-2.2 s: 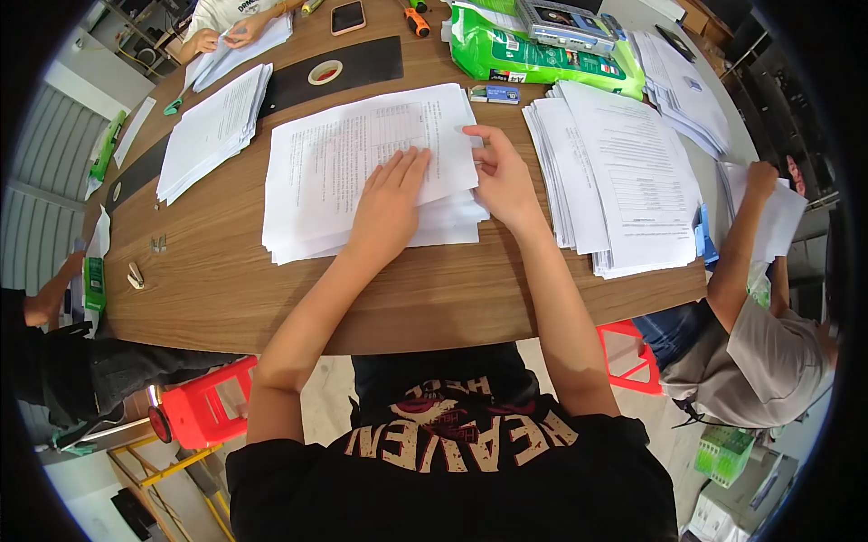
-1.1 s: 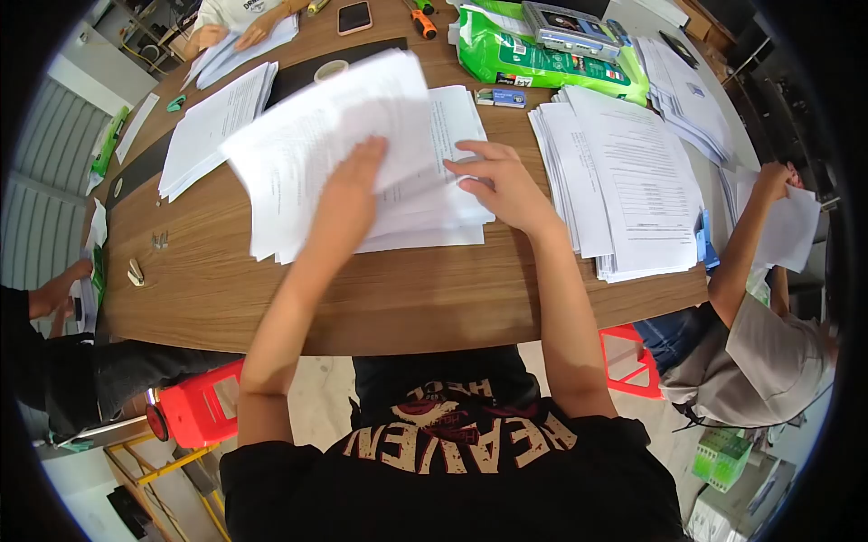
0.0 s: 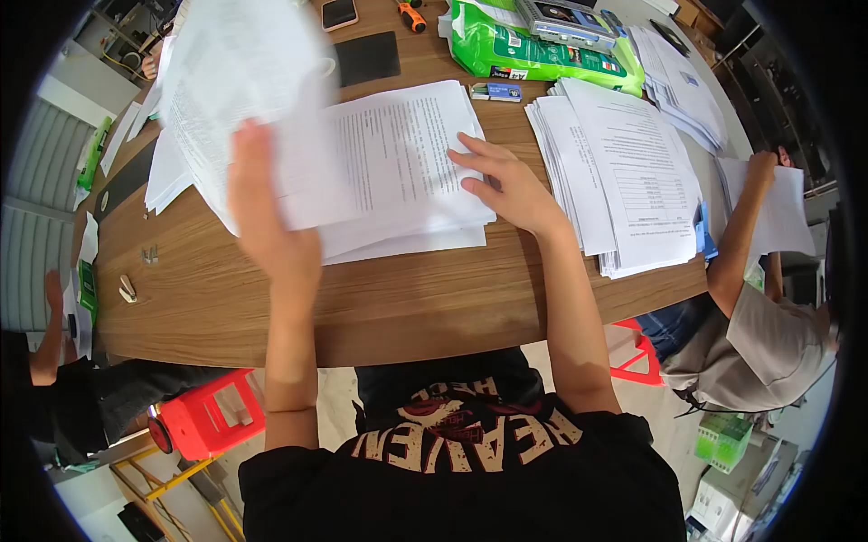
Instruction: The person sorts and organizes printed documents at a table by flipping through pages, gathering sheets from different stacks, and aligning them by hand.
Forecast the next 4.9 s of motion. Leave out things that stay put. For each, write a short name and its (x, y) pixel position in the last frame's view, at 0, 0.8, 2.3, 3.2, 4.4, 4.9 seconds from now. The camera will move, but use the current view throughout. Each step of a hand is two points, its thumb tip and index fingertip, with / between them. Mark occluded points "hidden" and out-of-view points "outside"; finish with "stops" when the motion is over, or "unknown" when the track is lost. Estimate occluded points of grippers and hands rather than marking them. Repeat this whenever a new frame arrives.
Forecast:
bunch of printed white sheets: (251, 108) (379, 108) (334, 94) (339, 64) (471, 252) (495, 273)
left hand: (283, 173)/(263, 123) (357, 176)/(342, 153) (264, 130)/(278, 117) (341, 179)/(336, 160) (362, 335)/(373, 286) (342, 293)/(363, 260)
right hand: (467, 185)/(452, 159) (479, 138)/(480, 100) (411, 139)/(419, 92) (435, 136)/(426, 109) (553, 273)/(548, 247) (601, 291)/(596, 255)

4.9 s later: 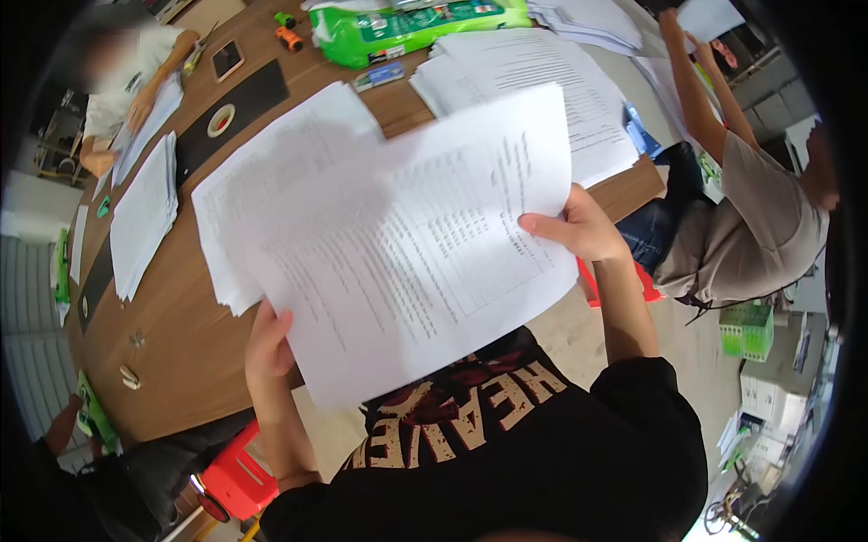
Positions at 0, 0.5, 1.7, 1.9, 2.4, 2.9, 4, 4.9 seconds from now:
bunch of printed white sheets: (414, 244) (490, 114) (532, 103) (539, 103) (524, 106) stops
bunch of printed white sheets: hidden hidden hidden hidden (289, 190) (289, 190) (247, 183) (282, 192)
left hand: (280, 310)/(296, 275) (411, 156)/(390, 144) (486, 108)/(473, 100) (500, 103)/(472, 86) (348, 174)/(328, 130) (324, 194)/(314, 162) (281, 215)/(280, 178) (324, 200)/(308, 157)
right hand: (524, 224)/(510, 191) (666, 152)/(672, 143) (664, 146)/(660, 143) (666, 148)/(660, 144) (708, 180)/(695, 171) (376, 182)/(379, 183) (366, 183)/(348, 174) (355, 153)/(355, 109)

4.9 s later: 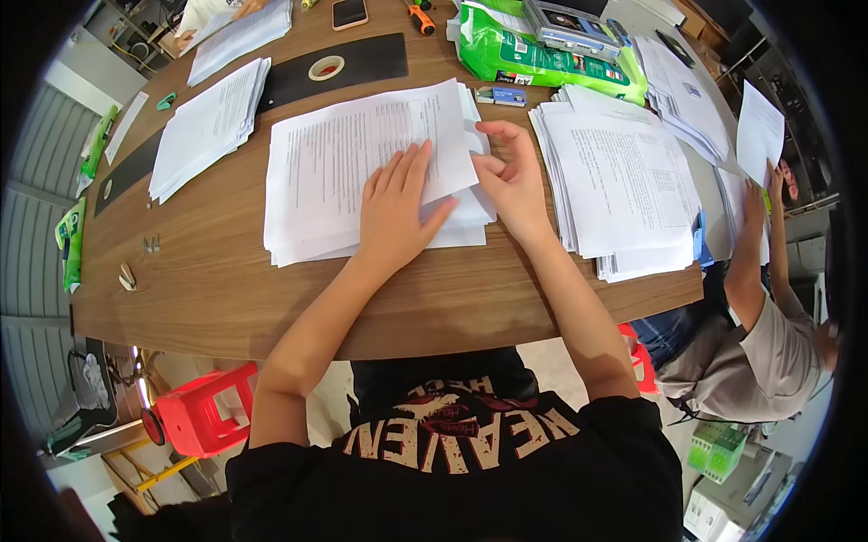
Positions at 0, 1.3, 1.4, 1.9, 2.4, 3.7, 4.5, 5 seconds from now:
bunch of printed white sheets: (369, 165) (376, 159) (343, 124) (318, 129) (363, 161) (367, 114) (349, 158) (358, 155)
left hand: (422, 194)/(427, 147) (408, 179)/(405, 148) (321, 150)/(318, 139) (334, 171)/(353, 119) (421, 186)/(414, 144) (344, 166)/(340, 143) (368, 183)/(380, 144) (383, 189)/(392, 149)
right hand: (473, 164)/(489, 123) (465, 155)/(457, 138) (484, 144)/(477, 123) (468, 187)/(455, 167) (462, 167)/(458, 145) (491, 146)/(483, 120) (467, 193)/(455, 169) (460, 173)/(447, 162)

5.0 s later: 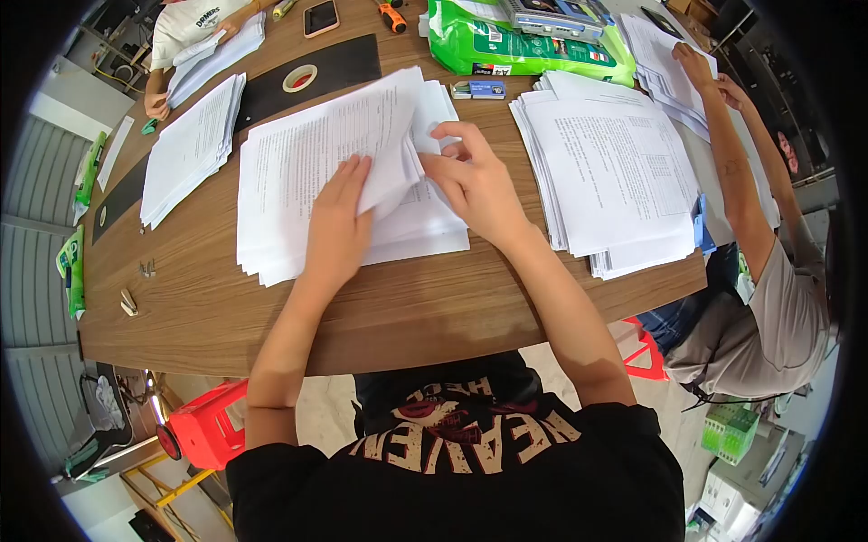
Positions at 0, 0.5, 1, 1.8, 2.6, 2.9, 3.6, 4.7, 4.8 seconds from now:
bunch of printed white sheets: (336, 165) (221, 130) (290, 82) (258, 81) (324, 82) (412, 208) (524, 229) (659, 193) (661, 194)
left hand: (359, 202)/(363, 160) (209, 171)/(227, 192) (165, 126)/(202, 114) (223, 160)/(243, 140) (299, 176)/(296, 146) (301, 213)/(283, 170) (376, 305)/(376, 237) (365, 259)/(371, 240) (366, 259)/(372, 239)
right hand: (435, 178)/(420, 168) (475, 146)/(478, 117) (399, 128)/(431, 6) (356, 114)/(365, 67) (396, 151)/(393, 109) (465, 149)/(487, 116) (597, 243)/(584, 227) (676, 245)/(674, 235) (674, 247)/(676, 237)

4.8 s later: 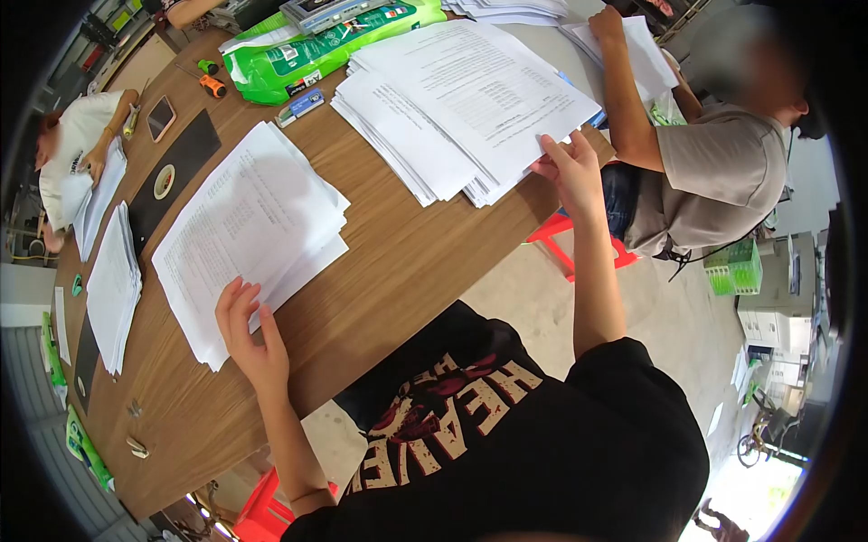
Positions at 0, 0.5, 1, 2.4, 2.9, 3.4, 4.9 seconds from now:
bunch of printed white sheets: (477, 95) (513, 94) (502, 94) (468, 90) stops
bunch of printed white sheets: (247, 237) (247, 237) (247, 237) (247, 237) (247, 237) (247, 237) (122, 296)
left hand: (262, 306)/(257, 288) (374, 191)/(388, 163) (543, 116)/(540, 94) (335, 175)/(313, 132) (305, 250)/(276, 208) (295, 247)/(278, 215) (151, 302)/(141, 282)
right hand: (545, 135)/(545, 125) (609, 136)/(620, 117) (602, 115)/(606, 110) (642, 183)/(626, 161) (299, 207)/(285, 194) (298, 191)/(290, 188) (306, 230)/(284, 217)

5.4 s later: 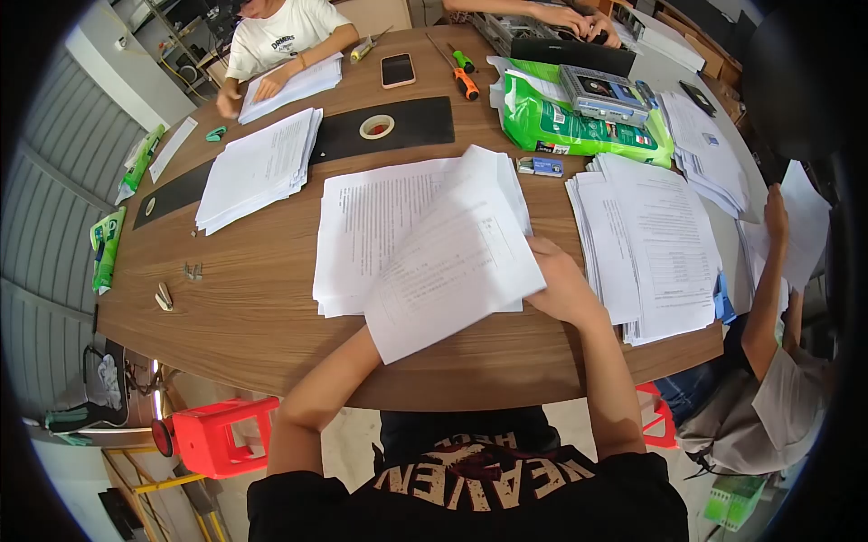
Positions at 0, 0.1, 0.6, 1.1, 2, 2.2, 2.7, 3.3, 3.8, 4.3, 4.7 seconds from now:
bunch of printed white sheets: (454, 257) (446, 257) (359, 200) (392, 215) (401, 237) (414, 229) (417, 232) (419, 233) (304, 180) (363, 233) (420, 233)
left hand: (440, 249)/(441, 235) (441, 247)/(441, 232) (355, 193)/(374, 190) (471, 263)/(472, 224) (458, 248)/(461, 233) (454, 252)/(464, 240) (459, 251)/(469, 243) (478, 263)/(478, 248) (257, 202)/(264, 193) (413, 254)/(434, 227) (469, 261)/(488, 240)
right hand: (514, 281)/(503, 253) (513, 281)/(503, 254) (509, 276)/(504, 252) (507, 274)/(506, 261) (512, 280)/(511, 259) (513, 277)/(510, 261) (506, 255)/(510, 253) (503, 251)/(505, 241) (547, 230)/(546, 220) (512, 278)/(504, 262) (510, 267)/(508, 262)

